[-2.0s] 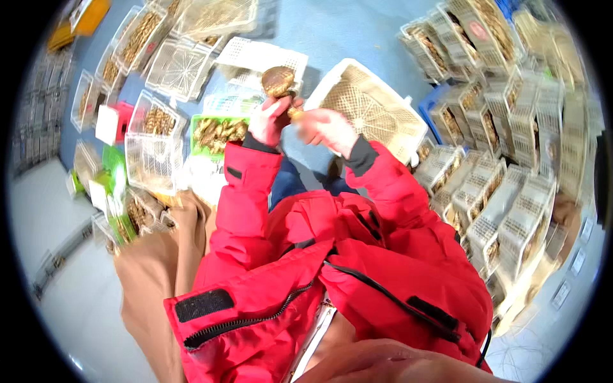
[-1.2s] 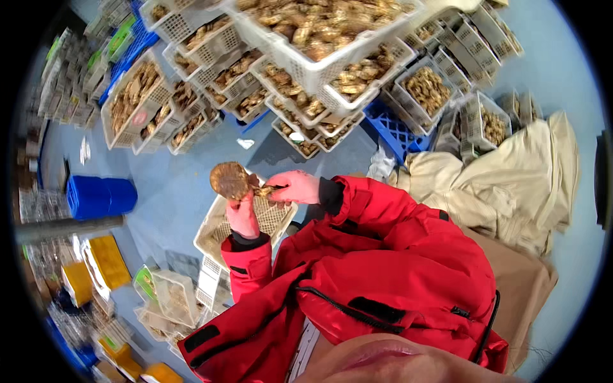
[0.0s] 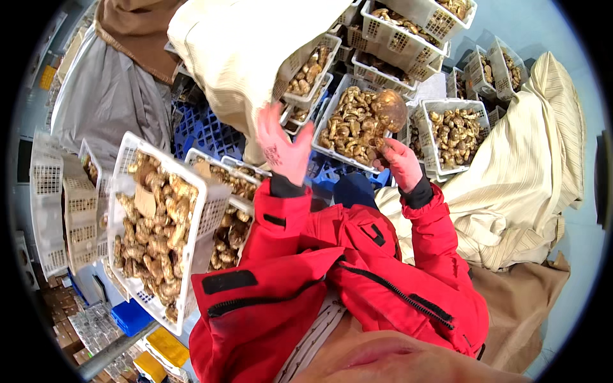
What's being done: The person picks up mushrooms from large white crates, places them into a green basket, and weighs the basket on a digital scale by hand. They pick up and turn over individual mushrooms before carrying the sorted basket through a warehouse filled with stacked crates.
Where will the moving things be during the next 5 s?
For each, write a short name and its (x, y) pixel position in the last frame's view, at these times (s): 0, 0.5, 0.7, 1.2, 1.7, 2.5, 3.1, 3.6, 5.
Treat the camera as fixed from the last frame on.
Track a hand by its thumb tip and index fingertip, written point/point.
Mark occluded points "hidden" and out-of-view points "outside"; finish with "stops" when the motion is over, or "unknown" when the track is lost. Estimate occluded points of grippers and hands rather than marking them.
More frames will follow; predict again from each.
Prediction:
brown-capped mushroom with slender stem: (387, 114) (393, 67) (380, 47) (360, 28) (280, 23) (243, 47) hidden hidden hidden
cream striped cloth cover: (254, 48) (281, 3) outside (191, 29) (198, 17) outside outside outside outside
brown-capped mushroom with thick curved stem: hidden hidden hidden (267, 54) (267, 54) (267, 54) (267, 61) (255, 2) outside
left hand: (307, 124)/(277, 105) (197, 17)/(209, 24) (274, 5)/outside outside/(134, 4) outside outside outside outside (283, 17)/(280, 19)
right hand: (386, 146)/(375, 148) (406, 95)/(398, 99) (397, 74)/(387, 76) (382, 50)/(373, 55) (317, 13)/(314, 12) (246, 47)/(233, 41) (280, 73)/(257, 63) outside/(263, 6) outside/(286, 9)

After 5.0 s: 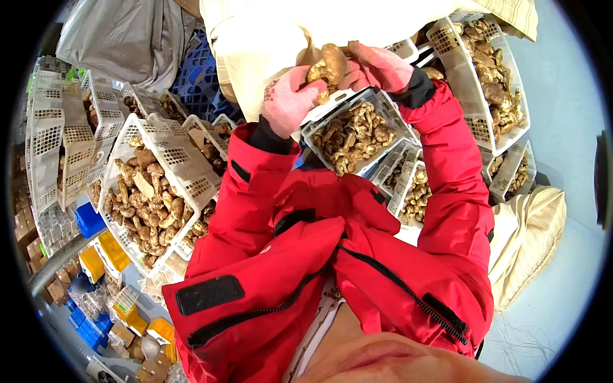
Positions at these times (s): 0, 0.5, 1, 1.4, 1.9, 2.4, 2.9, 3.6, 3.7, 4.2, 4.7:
cream striped cloth cover: (297, 24) (309, 28) (286, 25) (278, 4) outside outside outside outside outside outside (257, 38)
brown-capped mushroom with thick curved stem: (328, 69) (277, 66) (306, 89) hidden hidden hidden hidden hidden hidden hidden hidden
large golden-capped mushroom: hidden hidden hidden hidden hidden hidden hidden hidden hidden (370, 18) (355, 89)
left hand: (325, 84)/(323, 74) (272, 85)/(280, 69) (297, 90)/(298, 77) (313, 54)/(308, 19) outside outside outside outside outside outside (324, 128)/(309, 101)
right hand: (358, 44)/(336, 62) (381, 39)/(364, 39) (358, 15)/(352, 16) outside (378, 33)/(371, 30) outside outside outside outside (367, 45)/(365, 54) (350, 115)/(348, 97)

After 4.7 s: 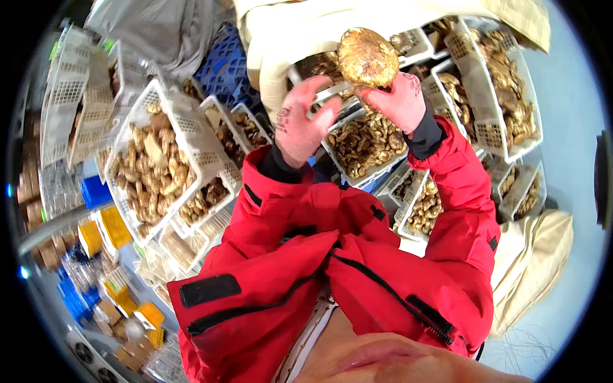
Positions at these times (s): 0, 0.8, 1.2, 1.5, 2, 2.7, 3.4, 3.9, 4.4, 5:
large golden-capped mushroom: (367, 60) (200, 265) (210, 310) (211, 320) (197, 302) (202, 283) stops
left hand: (336, 104)/(324, 78) (223, 255)/(214, 246) (211, 305)/(212, 300) (213, 313)/(213, 310) (209, 298)/(213, 295) (214, 297)/(216, 292) (207, 295)/(210, 291) stops
right hand: (362, 93)/(362, 77) (221, 260)/(213, 250) (207, 293)/(204, 289) (211, 307)/(211, 304) (200, 292)/(203, 289) (207, 276)/(206, 273) (206, 272)/(209, 271) (205, 273)/(207, 272) (194, 283)/(195, 283) (210, 275)/(208, 273)

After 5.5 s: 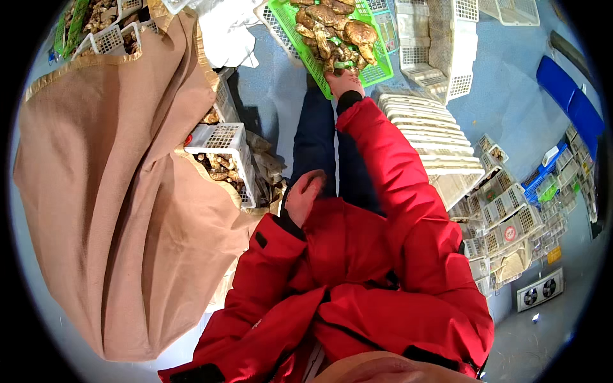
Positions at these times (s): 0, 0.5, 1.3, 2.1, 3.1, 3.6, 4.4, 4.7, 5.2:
small brown mushroom: (331, 65) (339, 70) (329, 96) (338, 91) (351, 29) outside hidden hidden hidden
left hand: (317, 180)/(321, 172) (311, 180)/(316, 173) (317, 175)/(320, 169) (331, 166)/(333, 160) (326, 169)/(329, 163) (316, 173)/(319, 168) (324, 166)/(326, 161) (337, 162)/(338, 159) (373, 155)/(364, 167)
right hand: (328, 73)/(338, 75) (337, 82)/(343, 84) (333, 113)/(336, 109) (339, 113)/(344, 105) (348, 32)/(348, 28) outside (313, 106)/(309, 103) (336, 99)/(330, 95) (380, 135)/(376, 124)

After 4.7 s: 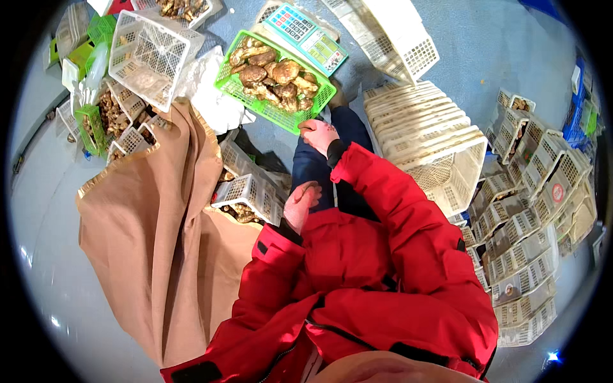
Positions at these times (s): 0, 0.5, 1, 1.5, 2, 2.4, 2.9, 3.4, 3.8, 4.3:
left hand: (309, 189)/(316, 184) (315, 178)/(322, 188) (380, 202)/(378, 193) (400, 287)/(397, 279) (396, 299)/(393, 295) (397, 303)/(395, 299) stops
right hand: (302, 132)/(298, 130) (335, 153)/(332, 143) (402, 224)/(403, 212) (398, 279)/(400, 274) (395, 311)/(398, 308) (395, 324)/(398, 321) (422, 323)/(426, 323) (425, 319)/(425, 318) (424, 316)/(425, 315) (426, 308)/(430, 308)

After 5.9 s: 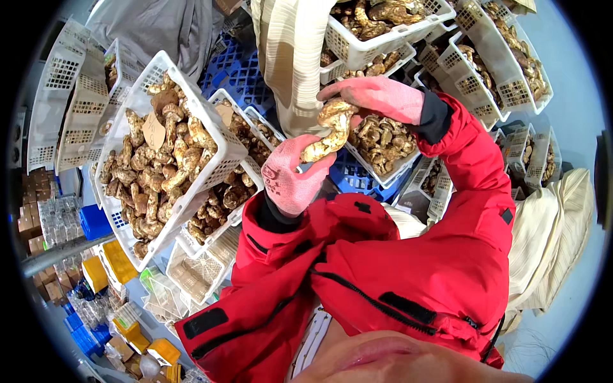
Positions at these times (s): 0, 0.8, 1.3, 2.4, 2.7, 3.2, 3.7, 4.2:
cream striped cloth cover: (292, 53) (292, 53) (292, 53) (319, 14) (323, 11) outside outside outside
left hand: (329, 159)/(317, 141) (357, 155)/(356, 137) (349, 90)/(344, 72) outside outside outside outside outside
right hand: (351, 94)/(326, 96) (405, 20)/(399, 9) (440, 44)/(432, 34) outside outside (376, 33)/(380, 27) (378, 32)/(372, 18) (376, 27)/(375, 18)

